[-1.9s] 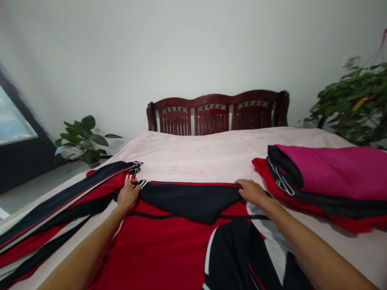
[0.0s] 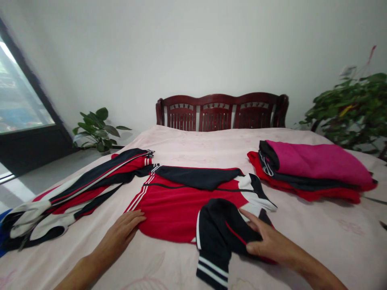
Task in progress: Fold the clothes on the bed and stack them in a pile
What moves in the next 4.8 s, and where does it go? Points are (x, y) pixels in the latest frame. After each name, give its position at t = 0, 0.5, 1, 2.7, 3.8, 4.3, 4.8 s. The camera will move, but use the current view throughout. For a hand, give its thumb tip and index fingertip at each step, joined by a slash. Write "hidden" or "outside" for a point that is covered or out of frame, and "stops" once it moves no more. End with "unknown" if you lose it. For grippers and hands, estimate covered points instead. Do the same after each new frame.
red, navy and white track jacket: (197, 208) (196, 196) (196, 194) (198, 193) (198, 193) (199, 194) (201, 195)
left hand: (137, 227)/(146, 219) (146, 197)/(149, 198) (158, 201)/(165, 194) unknown
right hand: (245, 242)/(234, 210) (248, 192)/(240, 187) (241, 202)/(240, 188) (254, 214)/(241, 204) (267, 197)/(265, 199) (260, 208)/(256, 201) (266, 197)/(272, 197)

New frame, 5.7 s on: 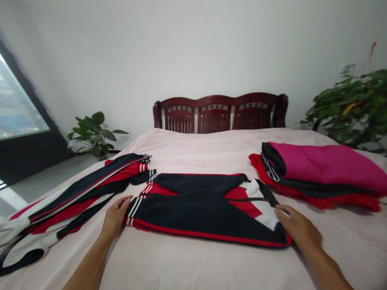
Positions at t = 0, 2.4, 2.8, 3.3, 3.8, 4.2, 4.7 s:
left hand: (133, 198)/(134, 197) (141, 198)/(139, 194) (165, 205)/(168, 194) stops

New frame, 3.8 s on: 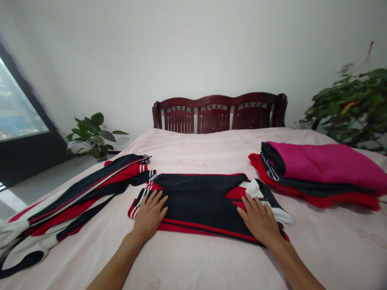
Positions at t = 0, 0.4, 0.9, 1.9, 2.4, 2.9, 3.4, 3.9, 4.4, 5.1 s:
left hand: (166, 207)/(169, 196) (166, 207)/(169, 196) (166, 207)/(169, 196) (166, 207)/(169, 196) (166, 207)/(168, 196) (165, 207)/(169, 196) (172, 192)/(175, 183) (168, 191)/(167, 181) (168, 191)/(167, 182) (153, 183)/(155, 179)
right hand: (240, 208)/(242, 197) (240, 208)/(243, 197) (240, 207)/(243, 197) (240, 207)/(243, 197) (241, 208)/(243, 197) (241, 208)/(244, 198) (199, 200)/(201, 189) (197, 197)/(202, 186) stops

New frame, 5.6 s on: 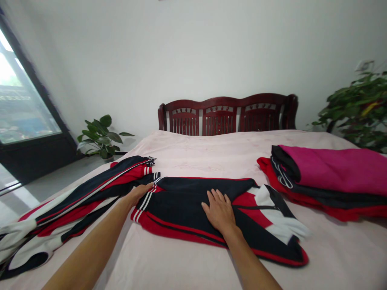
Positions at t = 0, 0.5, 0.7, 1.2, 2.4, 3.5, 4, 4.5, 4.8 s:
red, navy and white track jacket: (212, 213) (212, 212) (212, 212) (216, 212) (235, 216) (239, 216) (241, 217) (240, 216) (237, 216)
right hand: (204, 202)/(208, 191) (204, 202)/(208, 192) (204, 202)/(208, 191) (186, 182)/(181, 180) (225, 193)/(221, 187) (195, 175)/(198, 175) (200, 173)/(201, 174) (217, 193)/(222, 184) (210, 196)/(216, 187)

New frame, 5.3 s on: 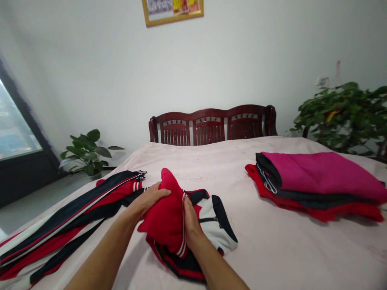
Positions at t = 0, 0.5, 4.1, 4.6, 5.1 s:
red, navy and white track jacket: (184, 226) (211, 230) hidden (310, 168) (310, 168)
left hand: (174, 190)/(175, 186) (226, 233)/(220, 210) (186, 230)/(187, 226) (184, 237)/(184, 224) (184, 240)/(189, 227)
right hand: (188, 197)/(181, 194) (229, 203)/(224, 199) unknown

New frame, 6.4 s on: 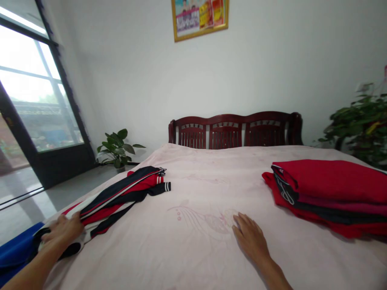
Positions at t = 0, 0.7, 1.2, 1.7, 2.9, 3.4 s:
red, navy and white track jacket with blue badge: (106, 201) (151, 182) (181, 202) (180, 193) (198, 203) (219, 168)
left hand: (90, 213)/(86, 215) (163, 176)/(165, 174) (157, 222)/(169, 208) (175, 212)/(177, 216) (211, 177)/(212, 176) (217, 130)/(228, 130)
right hand: (236, 226)/(234, 217) (238, 223)/(234, 217) (222, 238)/(218, 216) (228, 212)/(223, 212) (226, 207)/(237, 184) unknown

